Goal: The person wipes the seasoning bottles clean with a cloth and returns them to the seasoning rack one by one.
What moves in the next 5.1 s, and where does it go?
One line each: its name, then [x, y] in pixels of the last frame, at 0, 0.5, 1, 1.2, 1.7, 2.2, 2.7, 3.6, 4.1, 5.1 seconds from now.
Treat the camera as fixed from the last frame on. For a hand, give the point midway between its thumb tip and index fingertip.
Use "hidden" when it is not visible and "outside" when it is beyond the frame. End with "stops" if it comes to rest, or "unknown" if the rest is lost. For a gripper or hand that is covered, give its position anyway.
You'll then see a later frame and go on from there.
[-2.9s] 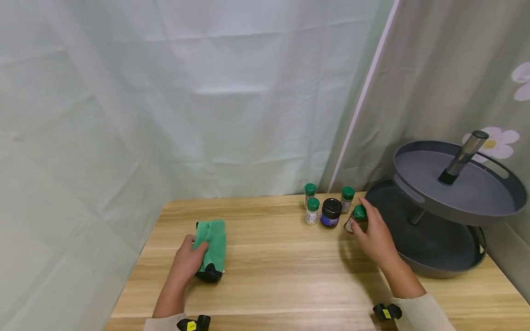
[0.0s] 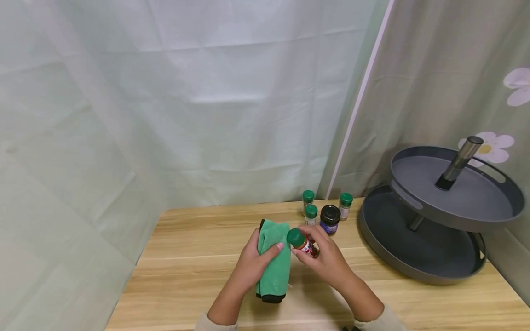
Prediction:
green cloth with black trim: [274, 260] [267, 260] [266, 264] [267, 264] [265, 264] [264, 263] [264, 263] [265, 264] [264, 263] [280, 261]
green-capped bottle of red seasoning: [302, 244] [303, 244] [304, 244] [304, 244] [301, 252] [298, 256] [301, 249] [301, 251] [297, 256] [301, 248]
right hand: [285, 241] [285, 243] [285, 243] [286, 244] [282, 252] [279, 257] [282, 250] [281, 252] [278, 257] [287, 240]

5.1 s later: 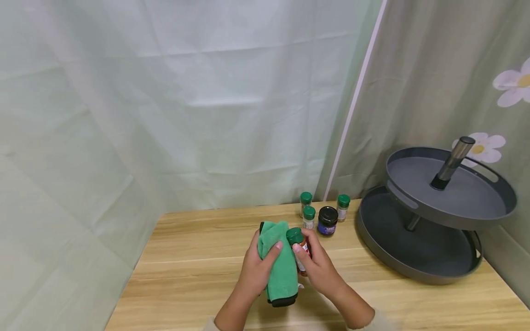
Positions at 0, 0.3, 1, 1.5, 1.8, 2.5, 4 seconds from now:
green cloth with black trim: [279, 262] [282, 265] [290, 274] [289, 271] [282, 264] [291, 274] [289, 274]
green-capped bottle of red seasoning: [299, 248] [301, 252] [308, 244] [307, 244] [300, 247] [309, 243] [310, 242]
left hand: [269, 235] [275, 238] [290, 252] [288, 249] [277, 240] [290, 251] [289, 253]
right hand: [285, 241] [290, 236] [299, 230] [298, 231] [290, 234] [302, 229] [307, 228]

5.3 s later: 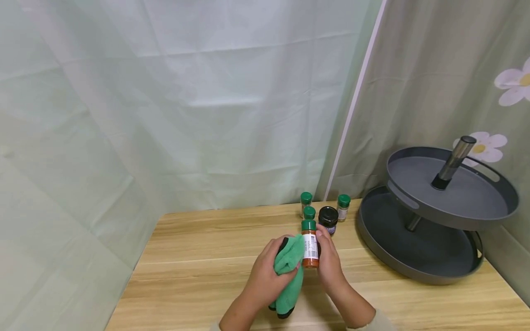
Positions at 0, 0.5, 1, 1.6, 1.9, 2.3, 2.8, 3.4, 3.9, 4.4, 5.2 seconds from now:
green cloth with black trim: [288, 274] [282, 266] [282, 267] [287, 274] [282, 266] [281, 266] [288, 274] [282, 269] [286, 274] [282, 270] [287, 273]
green-capped bottle of red seasoning: [310, 244] [302, 250] [303, 249] [311, 244] [302, 248] [302, 250] [312, 241] [310, 236] stops
left hand: [288, 251] [278, 242] [281, 243] [288, 251] [278, 242] [279, 242] [287, 251] [274, 241] [280, 246] [274, 241] [278, 244]
right hand: [306, 228] [293, 233] [294, 232] [309, 227] [295, 232] [289, 234] [303, 225] stops

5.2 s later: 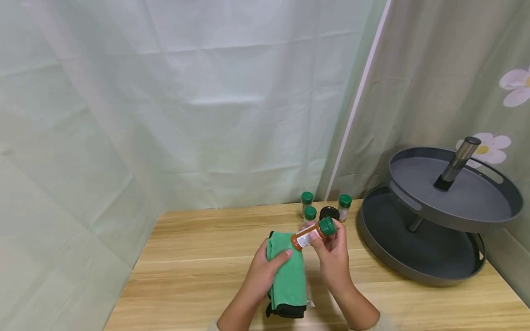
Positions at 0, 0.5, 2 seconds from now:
green cloth with black trim: [287, 274] [283, 270] [259, 263]
green-capped bottle of red seasoning: [313, 234] [313, 233] [351, 215]
left hand: [279, 244] [276, 242] [249, 237]
right hand: [308, 227] [308, 226] [343, 211]

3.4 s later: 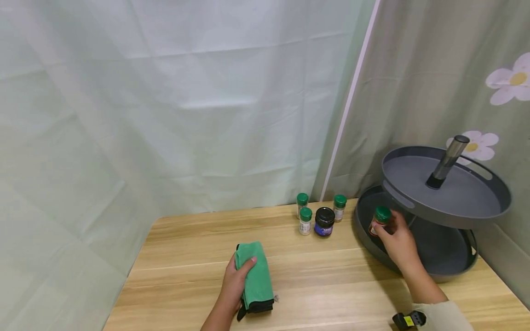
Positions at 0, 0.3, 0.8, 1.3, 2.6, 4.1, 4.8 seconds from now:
right hand: [372, 217] [374, 224] [375, 226] [374, 223] [356, 213] [320, 223] [316, 221]

